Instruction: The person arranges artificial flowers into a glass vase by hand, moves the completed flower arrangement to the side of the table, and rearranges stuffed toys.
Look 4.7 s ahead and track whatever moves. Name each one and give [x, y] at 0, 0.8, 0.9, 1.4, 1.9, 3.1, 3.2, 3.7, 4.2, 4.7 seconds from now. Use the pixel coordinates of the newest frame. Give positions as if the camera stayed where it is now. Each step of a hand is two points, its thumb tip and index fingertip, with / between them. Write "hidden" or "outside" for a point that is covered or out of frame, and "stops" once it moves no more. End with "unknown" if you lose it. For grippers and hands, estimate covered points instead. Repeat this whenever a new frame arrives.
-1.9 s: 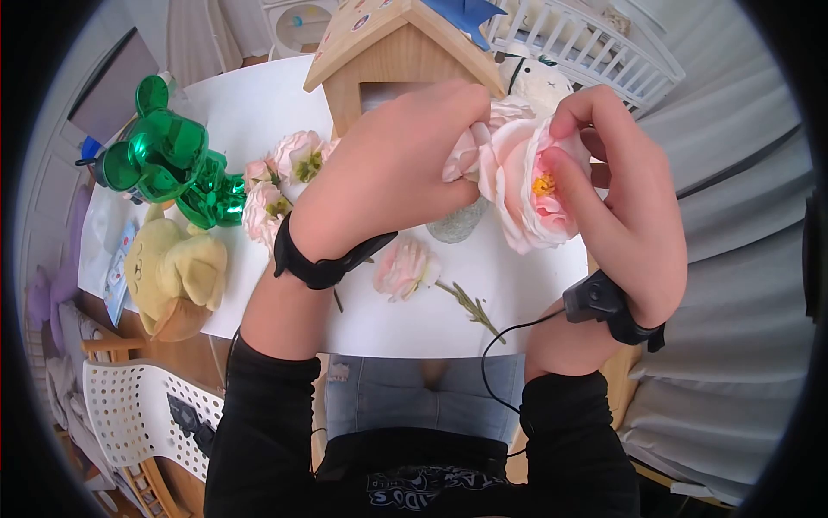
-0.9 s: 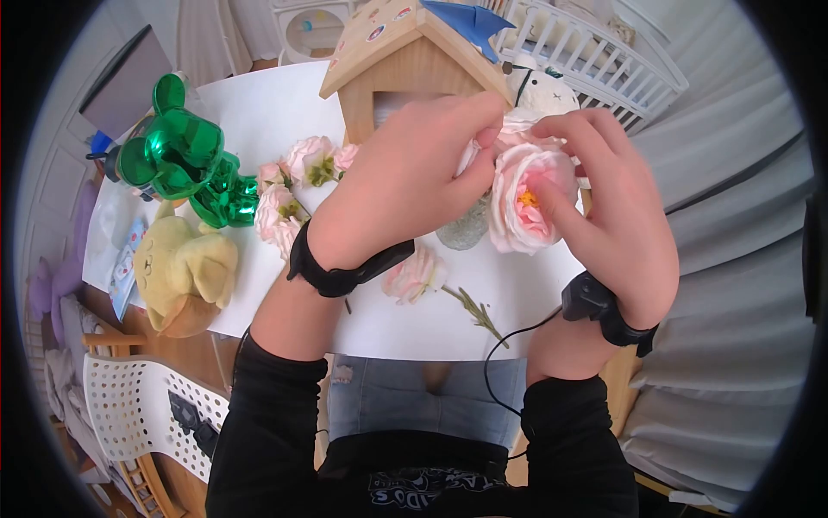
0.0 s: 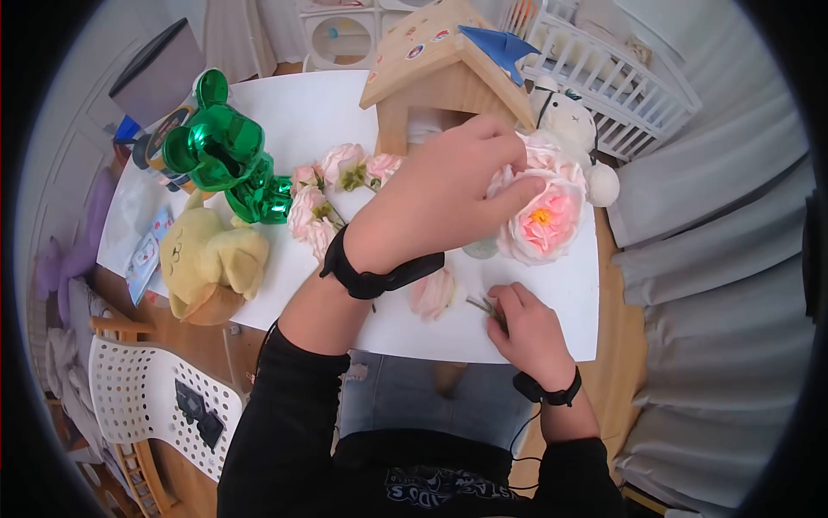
pink artificial rose: [435, 293] [720, 345] [777, 264] [759, 191] [764, 192] [747, 175] [721, 153] [625, 134] [543, 161] [545, 186]
left hand: [526, 190]/[511, 169] [529, 198]/[507, 163] [527, 198]/[505, 164] [531, 204]/[501, 167] [532, 192]/[505, 159] [496, 185]/[488, 173] [498, 186]/[489, 175] [487, 187]/[489, 176] [493, 180]/[494, 177] [494, 185]/[495, 175]
right hand: [496, 320]/[496, 301] [616, 314]/[637, 276] [657, 273]/[690, 209] [667, 168]/[666, 115] [681, 152]/[686, 116] [630, 147]/[624, 108] [594, 152]/[590, 116] [544, 187]/[544, 163] [543, 213]/[535, 162] [527, 222]/[526, 132]

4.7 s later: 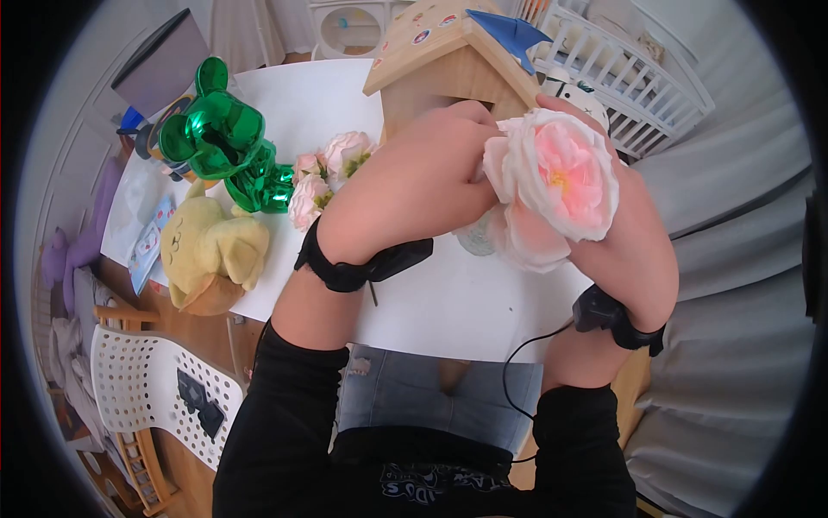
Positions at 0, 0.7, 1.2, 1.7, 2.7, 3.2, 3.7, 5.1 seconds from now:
pink artificial rose: [556, 177] [552, 221] [541, 211] [556, 213] [533, 219] [536, 221] [537, 217] [536, 231]
left hand: [502, 174]/[503, 164] [497, 194]/[505, 165] [493, 190]/[505, 160] [496, 188]/[511, 160] [501, 174]/[506, 158] [518, 174]/[507, 159] [518, 171]/[507, 157] [393, 204]/[383, 176]
right hand: [537, 215]/[537, 118] [590, 205]/[556, 151] [554, 220]/[544, 165] [565, 188]/[550, 176] [536, 199]/[562, 182] [539, 205]/[557, 176] [541, 200]/[549, 144] [564, 210]/[574, 172]

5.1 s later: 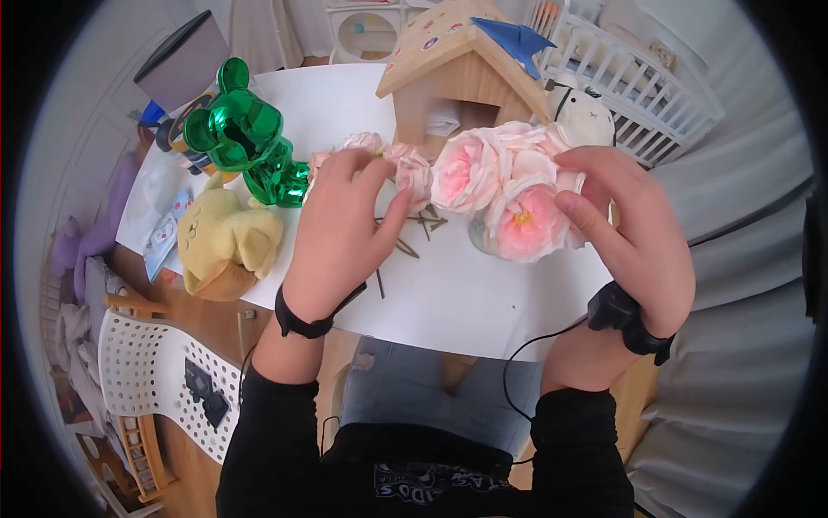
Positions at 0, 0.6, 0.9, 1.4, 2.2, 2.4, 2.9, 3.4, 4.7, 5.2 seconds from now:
pink artificial rose: [530, 220] [528, 219] [527, 220] [530, 219] [634, 191] [634, 191] [634, 191] hidden hidden hidden
pink artificial rose: hidden [327, 190] [327, 188] [304, 193] [696, 141] [735, 158] [695, 172] [609, 158] [622, 141] [606, 144]
left hand: [400, 197]/[391, 170] [356, 237]/[364, 227] [352, 236]/[362, 225] [319, 193]/[327, 183] [614, 170]/[659, 180] [542, 193]/[567, 169] [530, 247]/[548, 208] [505, 216]/[532, 193] [497, 222]/[511, 188] [513, 228]/[531, 177]
right hand: [558, 201]/[568, 167] [564, 202]/[572, 168] [564, 201]/[573, 168] [570, 192]/[576, 158] [689, 188]/[678, 108] [715, 182]/[721, 124] [605, 209]/[649, 101] [568, 206]/[578, 120] [604, 150]/[614, 93] [609, 172]/[604, 121]

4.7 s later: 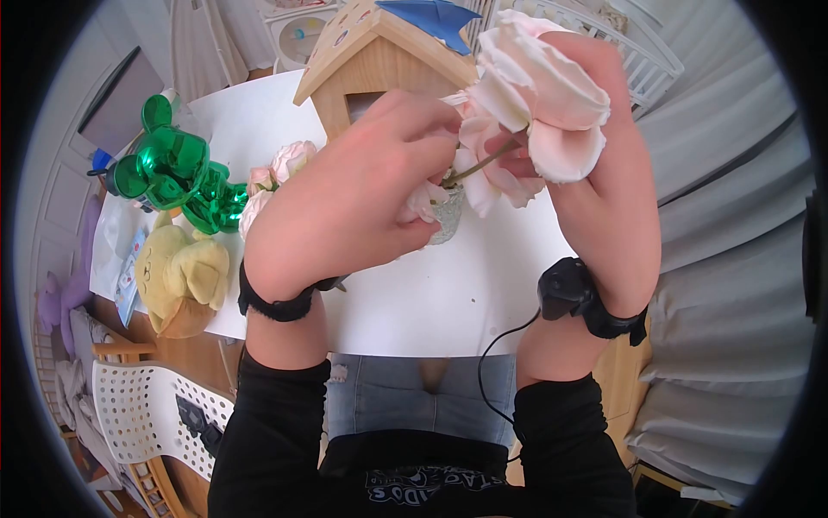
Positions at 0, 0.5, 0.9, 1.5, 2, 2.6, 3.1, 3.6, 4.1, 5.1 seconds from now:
pink artificial rose: hidden hidden hidden hidden hidden hidden [504, 173] [498, 183] [478, 201] hidden
pink artificial rose: [541, 97] [513, 104] [520, 117] [456, 133] [447, 177] [447, 180] [440, 181] [425, 181] [410, 190] [410, 190]
pink artificial rose: [255, 212] [255, 212] [255, 212] [255, 212] [255, 212] [255, 212] [255, 212] [255, 212] [261, 201] [266, 192]
left hand: [424, 219]/[429, 180] [441, 223]/[451, 162] [417, 194]/[441, 155] [405, 192]/[448, 143] [418, 192]/[451, 135] [409, 185]/[444, 125] [447, 161]/[451, 98] [431, 167]/[452, 86] [247, 186]/[238, 160] [296, 272]/[293, 260]
right hand: [532, 115]/[536, 45] [542, 141]/[522, 79] [547, 162]/[525, 115] [490, 158]/[469, 122] [480, 160]/[468, 127] [464, 153]/[482, 111] [506, 135]/[504, 116] [503, 147]/[508, 141] [498, 130]/[486, 113] [521, 207]/[548, 208]

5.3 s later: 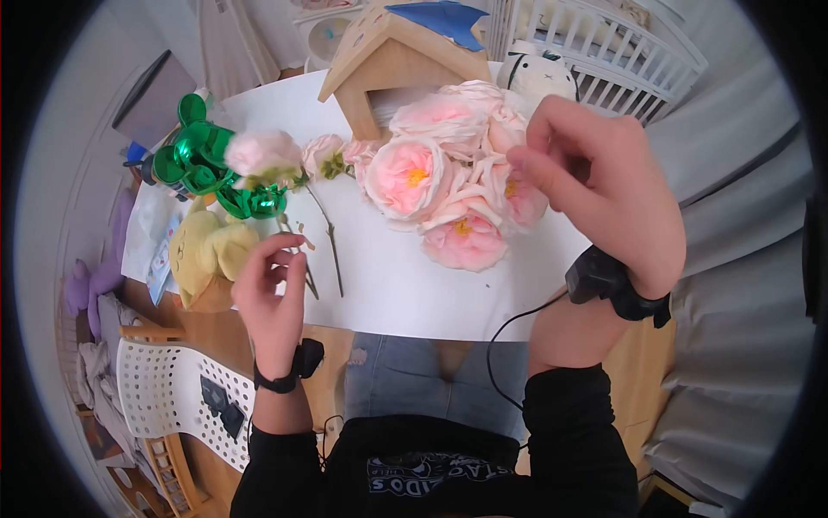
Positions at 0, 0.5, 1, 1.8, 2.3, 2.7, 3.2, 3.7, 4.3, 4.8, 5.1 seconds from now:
pink artificial rose: [409, 177] [409, 177] hidden hidden [429, 173] hidden hidden hidden [408, 173] [417, 169] [417, 171]
pink artificial rose: [264, 158] [719, 58] [718, 69] [555, 50] [534, 73] [498, 97] [461, 115] [463, 142] [466, 151] [472, 141] [475, 163]
left hand: [300, 257]/[295, 242] [462, 125]/[492, 99] [429, 191]/[455, 153] [432, 178]/[448, 160] [435, 175]/[437, 147] [434, 170]/[446, 155] [433, 178]/[457, 139] [444, 193]/[459, 124] [443, 197]/[463, 129] [429, 193]/[448, 120] [436, 197]/[450, 123]
right hand: [528, 158]/[551, 160] [679, 67]/[699, 17] [670, 88]/[684, 24] [536, 84]/[549, 14] [531, 119]/[515, 34] [512, 138]/[494, 65] [484, 161]/[455, 106] [493, 137]/[473, 114] [486, 149]/[466, 114] [492, 160]/[460, 106] [475, 170]/[476, 134]

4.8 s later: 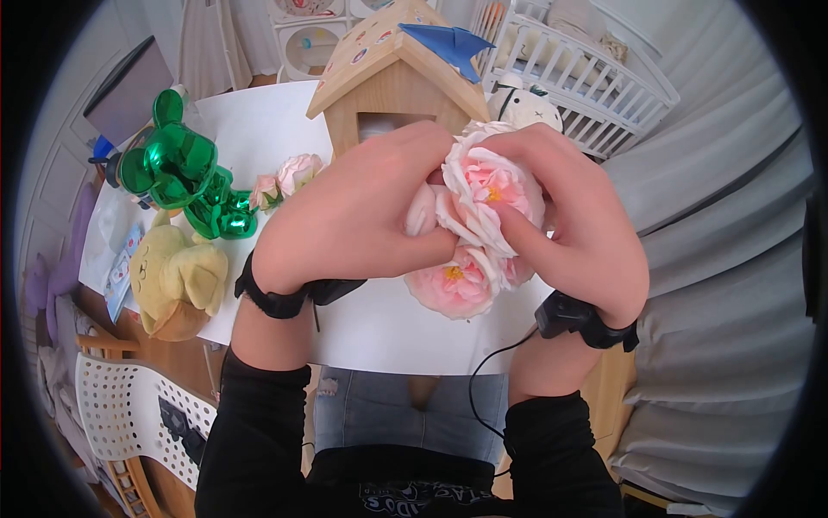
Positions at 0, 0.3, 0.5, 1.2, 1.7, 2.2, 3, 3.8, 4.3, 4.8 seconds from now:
pink artificial rose: [426, 211] [425, 213] [422, 204] [421, 199] [422, 205] [427, 207] [426, 217] [409, 200] stops
pink artificial rose: [493, 190] [492, 212] [489, 217] [498, 212] [496, 202] [503, 203] [506, 207] [513, 210] stops
left hand: [438, 238]/[465, 163] [444, 242]/[466, 165] [433, 234]/[449, 167] [419, 228]/[427, 139] [449, 233]/[455, 158] [454, 229]/[450, 176] [446, 235]/[462, 180] [310, 251]/[306, 210] [324, 305]/[329, 279] [291, 295]/[301, 283]
right hand: [510, 212]/[487, 153] [494, 221]/[496, 183] [492, 219]/[502, 189] [491, 203]/[501, 187] [521, 172]/[521, 155] [532, 171]/[529, 151] [529, 191]/[542, 172] [531, 181]/[550, 159] [518, 183]/[538, 161] [567, 176]/[571, 166]

